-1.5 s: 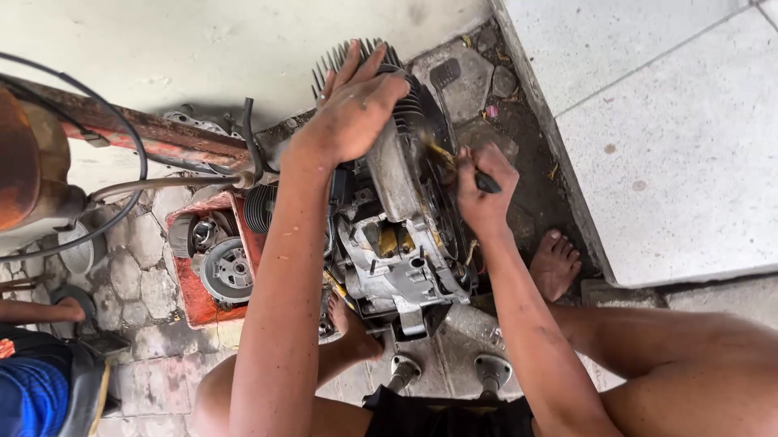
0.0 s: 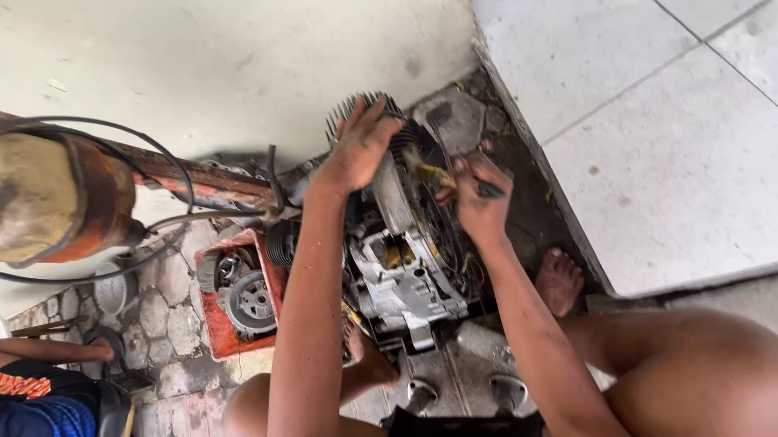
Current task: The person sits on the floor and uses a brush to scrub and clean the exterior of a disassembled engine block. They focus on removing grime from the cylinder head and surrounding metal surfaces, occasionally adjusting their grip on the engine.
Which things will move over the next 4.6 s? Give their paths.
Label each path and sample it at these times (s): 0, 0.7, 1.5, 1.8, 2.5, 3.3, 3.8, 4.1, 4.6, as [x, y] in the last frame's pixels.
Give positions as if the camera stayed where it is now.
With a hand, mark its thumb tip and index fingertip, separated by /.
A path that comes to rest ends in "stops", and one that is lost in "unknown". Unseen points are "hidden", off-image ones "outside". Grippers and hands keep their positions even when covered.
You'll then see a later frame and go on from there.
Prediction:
paintbrush with yellow band and black-tipped handle: [455, 181] [452, 194] [459, 200] [459, 195] [473, 199] [451, 181] [442, 178] [452, 188] [480, 195]
left hand: [403, 145]/[405, 141] [399, 121]/[404, 121] [387, 128]/[404, 135] [387, 123]/[410, 137] [386, 123]/[398, 124] [390, 125]/[407, 138] [388, 122]/[405, 135] [386, 121]/[402, 127] [394, 122]/[404, 122]
right hand: [459, 174]/[454, 189] [456, 179]/[452, 193] [458, 195]/[460, 204] [454, 194]/[451, 193] [468, 194]/[463, 199] [449, 168]/[447, 179] [449, 162]/[445, 183] [443, 158]/[442, 175] [475, 168]/[469, 191]

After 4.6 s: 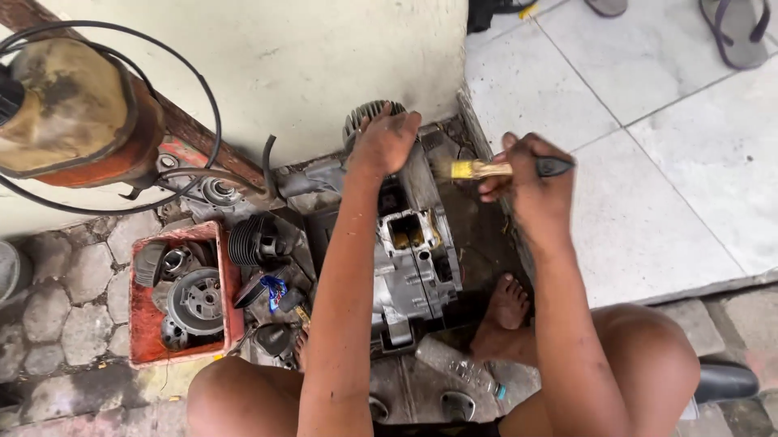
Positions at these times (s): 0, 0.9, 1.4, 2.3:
paintbrush with yellow band and black-tipped handle: [503, 169] [504, 220] [505, 231] [509, 225]
grey engine block with finned cylinder: [401, 223] [392, 222] [380, 218] [379, 216]
left hand: [416, 112]/[416, 119] [413, 155]/[405, 149] [409, 157]/[398, 147] [409, 155]/[398, 148]
right hand: [504, 145]/[494, 165] [481, 215]/[481, 212] [479, 237]/[475, 230] [482, 234]/[477, 227]

